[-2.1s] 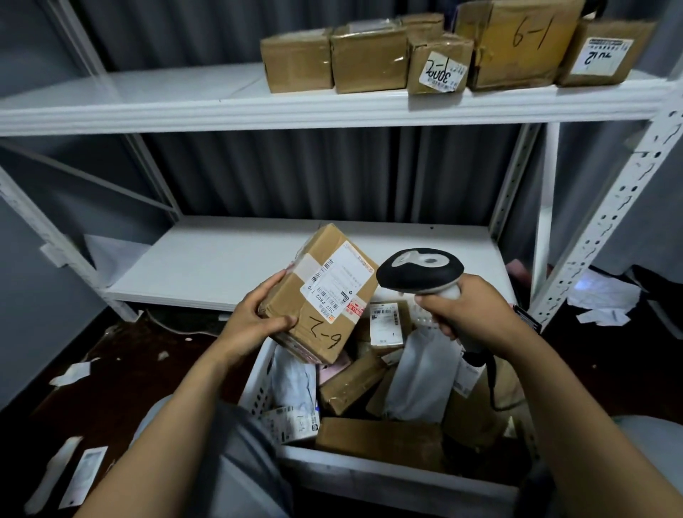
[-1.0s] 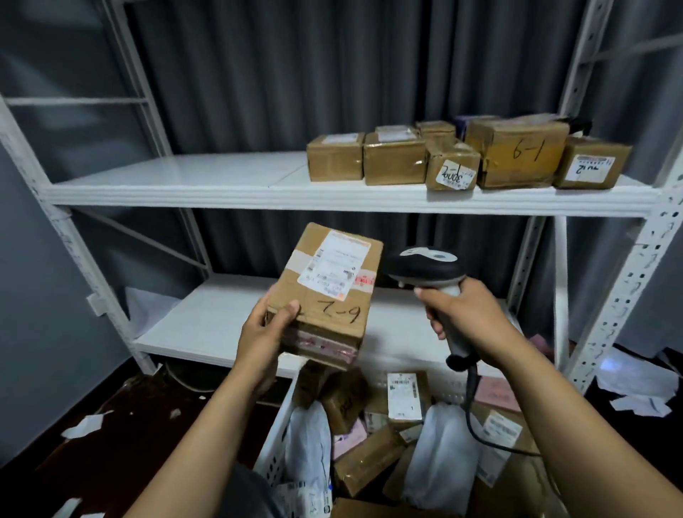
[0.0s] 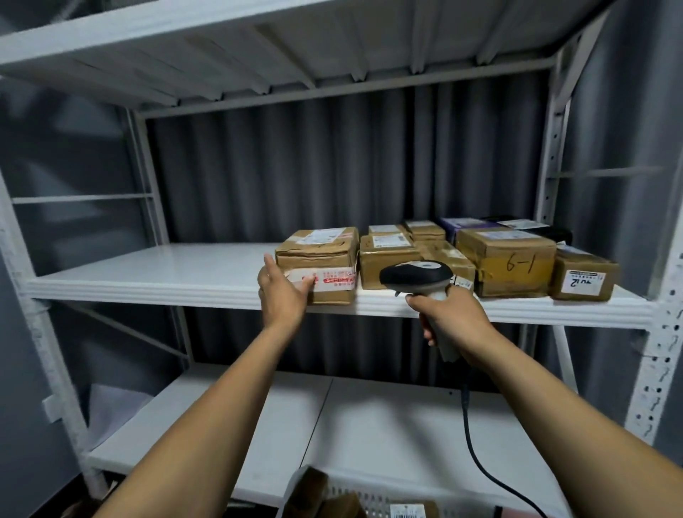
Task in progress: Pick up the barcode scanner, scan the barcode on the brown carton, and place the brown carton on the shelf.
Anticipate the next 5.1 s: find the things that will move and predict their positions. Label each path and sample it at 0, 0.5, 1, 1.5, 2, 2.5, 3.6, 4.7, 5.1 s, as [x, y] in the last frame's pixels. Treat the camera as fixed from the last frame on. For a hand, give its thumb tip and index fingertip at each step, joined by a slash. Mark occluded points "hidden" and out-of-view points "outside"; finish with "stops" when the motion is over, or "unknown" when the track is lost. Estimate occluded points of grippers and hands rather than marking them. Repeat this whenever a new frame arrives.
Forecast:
black and gray barcode scanner: [420, 282] [416, 284] [420, 329] [507, 491] [518, 499] [504, 481] [513, 510] [479, 448] [427, 352]
small brown carton with white top and end labels: [411, 509] [411, 509] [411, 509] [411, 509] outside [425, 492] [402, 509] [397, 458] [322, 336]
left hand: [311, 275]/[270, 254] [347, 305]/[337, 271] [370, 338]/[354, 300] outside outside/[403, 517] outside/[392, 482] outside/[385, 480] [384, 456]/[375, 445] [309, 330]/[309, 330]
right hand: [409, 296]/[414, 307] [406, 299]/[413, 305] [414, 347]/[422, 353] [506, 517]/[516, 516] outside [498, 500]/[504, 510] outside [466, 469]/[477, 491] [414, 371]/[425, 384]

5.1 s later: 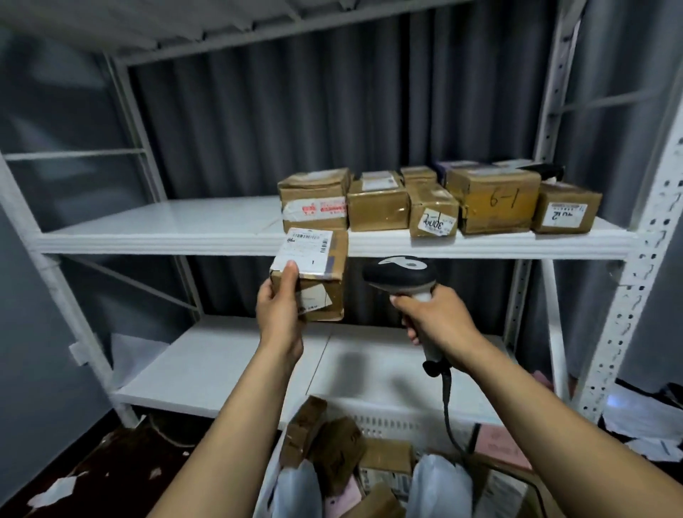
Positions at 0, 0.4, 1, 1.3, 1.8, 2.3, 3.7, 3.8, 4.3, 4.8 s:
black and gray barcode scanner: [403, 280] [391, 246] [382, 238] [386, 228] [390, 222] [411, 249] [400, 403] [405, 399] [453, 398] [462, 395]
brown carton marked 6-2 with red-printed tape: [315, 198] [315, 198] [317, 184] [319, 179] stops
small brown carton with white top and end labels: [309, 272] [306, 233] [312, 222] [318, 213] [323, 208] [318, 212] stops
slim brown carton with label marked 4-2: [303, 429] [303, 429] [303, 429] [303, 429] [303, 429] [303, 429] [316, 420] [328, 422] [402, 426] [374, 417]
left hand: [294, 265]/[296, 266] [282, 214]/[290, 226] [302, 223]/[284, 220] [310, 211]/[307, 201] [317, 210]/[315, 191] [333, 261]/[334, 228] [311, 423]/[301, 412] [313, 420]/[304, 413] [378, 459]/[361, 422] [368, 443]/[352, 412]
right hand: [391, 298]/[401, 308] [380, 264]/[389, 272] [373, 254]/[381, 261] [376, 244]/[384, 251] [382, 238]/[390, 243] [404, 269]/[413, 275] [399, 424]/[407, 428] [402, 420]/[409, 426] [434, 409]/[432, 411] [452, 419]/[461, 425]

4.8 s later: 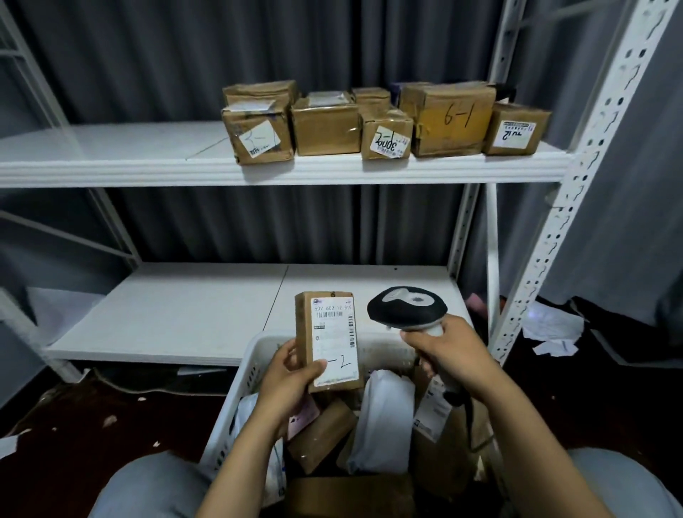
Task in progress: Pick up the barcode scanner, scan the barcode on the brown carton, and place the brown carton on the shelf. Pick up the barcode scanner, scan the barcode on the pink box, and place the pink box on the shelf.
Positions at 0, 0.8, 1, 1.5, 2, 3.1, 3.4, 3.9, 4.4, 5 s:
black and gray barcode scanner: [411, 312] [421, 328] [425, 326] [536, 233] [582, 134] [494, 84] [477, 85] [476, 92] [466, 240] [496, 331]
slim brown carton with label marked 4-2: [328, 341] [319, 350] [323, 346] [420, 241] [452, 123] [394, 87] [391, 88] [390, 86] [382, 101] [382, 101]
left hand: [322, 364]/[307, 338] [299, 356]/[295, 334] [301, 348]/[298, 329] [396, 239]/[390, 221] [435, 117]/[414, 105] [396, 103]/[394, 75] [392, 89]/[393, 71] [389, 102]/[391, 69] [384, 269]/[380, 237] [439, 373]/[434, 340]
right hand: [401, 333]/[409, 339] [428, 350]/[432, 345] [428, 348]/[436, 346] [510, 254]/[523, 270] [549, 154]/[559, 164] [478, 102]/[485, 106] [465, 101]/[468, 107] [464, 111]/[471, 117] [459, 262]/[467, 266] [496, 348]/[505, 352]

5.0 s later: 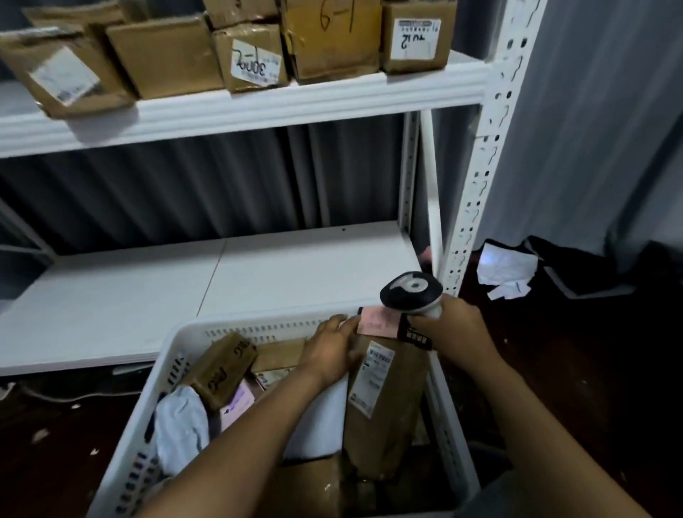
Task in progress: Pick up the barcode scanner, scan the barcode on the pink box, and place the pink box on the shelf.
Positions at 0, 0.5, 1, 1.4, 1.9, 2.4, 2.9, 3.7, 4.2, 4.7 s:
black and gray barcode scanner: [413, 295] [451, 280] [420, 277] [393, 286] [380, 288] [364, 302] [349, 312] [354, 308] [318, 256] [264, 88]
pink and black box: [391, 326] [409, 328] [379, 315] [336, 317] [327, 317] [308, 321] [256, 311] [253, 305] [233, 262] [185, 121]
left hand: [362, 347]/[357, 310] [402, 338]/[405, 297] [372, 361]/[364, 314] [340, 342]/[304, 319] [331, 348]/[299, 314] [303, 330]/[286, 308] [259, 332]/[244, 328] [257, 330]/[236, 321] [205, 266]/[212, 248] [134, 104]/[128, 49]
right hand: [413, 315]/[424, 317] [450, 297]/[458, 302] [402, 290]/[402, 290] [376, 299]/[376, 301] [363, 303]/[357, 304] [346, 318]/[339, 315] [345, 334]/[358, 348] [354, 329]/[366, 343] [298, 281]/[303, 286] [230, 135]/[240, 135]

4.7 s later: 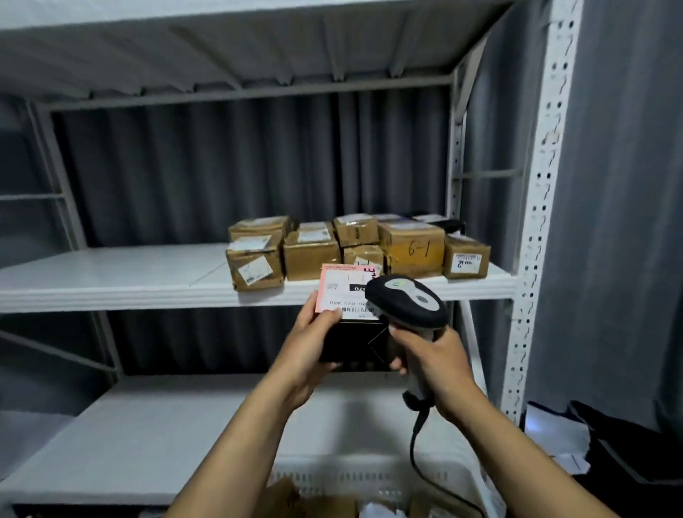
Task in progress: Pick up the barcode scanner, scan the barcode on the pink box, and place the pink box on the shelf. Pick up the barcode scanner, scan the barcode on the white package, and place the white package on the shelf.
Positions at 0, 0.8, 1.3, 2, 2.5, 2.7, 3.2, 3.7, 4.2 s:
black and gray barcode scanner: [409, 309] [507, 199] [499, 207] [512, 211] [506, 212] [506, 212] [503, 236] [478, 402] [450, 460]
pink and black box: [351, 314] [423, 212] [428, 212] [449, 212] [445, 209] [440, 207] [439, 216] stops
white plastic mailer package: [380, 511] [380, 511] [380, 511] [380, 511] [380, 511] [380, 511] [380, 511] [380, 511] outside
left hand: [341, 311]/[340, 284] [413, 182]/[403, 200] [418, 228]/[428, 185] [447, 210]/[443, 184] [474, 226]/[451, 207] [473, 224]/[447, 206] [469, 254]/[446, 232] [419, 474]/[404, 433] outside/[357, 505]
right hand: [387, 329]/[391, 329] [492, 218]/[496, 220] [489, 224]/[491, 226] [500, 226]/[506, 230] [498, 224]/[502, 226] [498, 223]/[503, 227] [495, 252]/[498, 257] [474, 422]/[480, 426] [450, 481]/[458, 486]

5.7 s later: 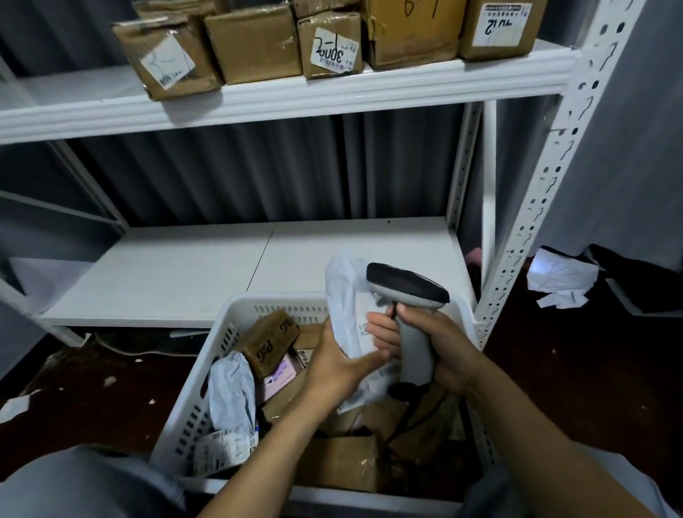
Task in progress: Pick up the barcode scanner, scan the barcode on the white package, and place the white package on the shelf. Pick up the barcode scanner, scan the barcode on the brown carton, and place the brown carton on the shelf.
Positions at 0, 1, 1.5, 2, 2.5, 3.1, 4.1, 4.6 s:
black and gray barcode scanner: [408, 294] [397, 315] [395, 299] [248, 180] [64, 20] outside outside [189, 163]
white plastic mailer package: [357, 329] [297, 300] [291, 289] [51, 173] outside [15, 27] [28, 8] outside
left hand: [383, 352]/[361, 320] [299, 320]/[286, 304] [284, 292]/[282, 293] [163, 197]/[169, 199] outside [18, 15]/[13, 39] [137, 81]/[111, 49] [180, 227]/[162, 192]
right hand: [385, 307]/[384, 313] [395, 336]/[405, 347] [387, 322]/[397, 339] [226, 207]/[232, 195] [45, 58]/[69, 60] [103, 13]/[111, 7] [135, 12]/[150, 18] [190, 192]/[201, 195]

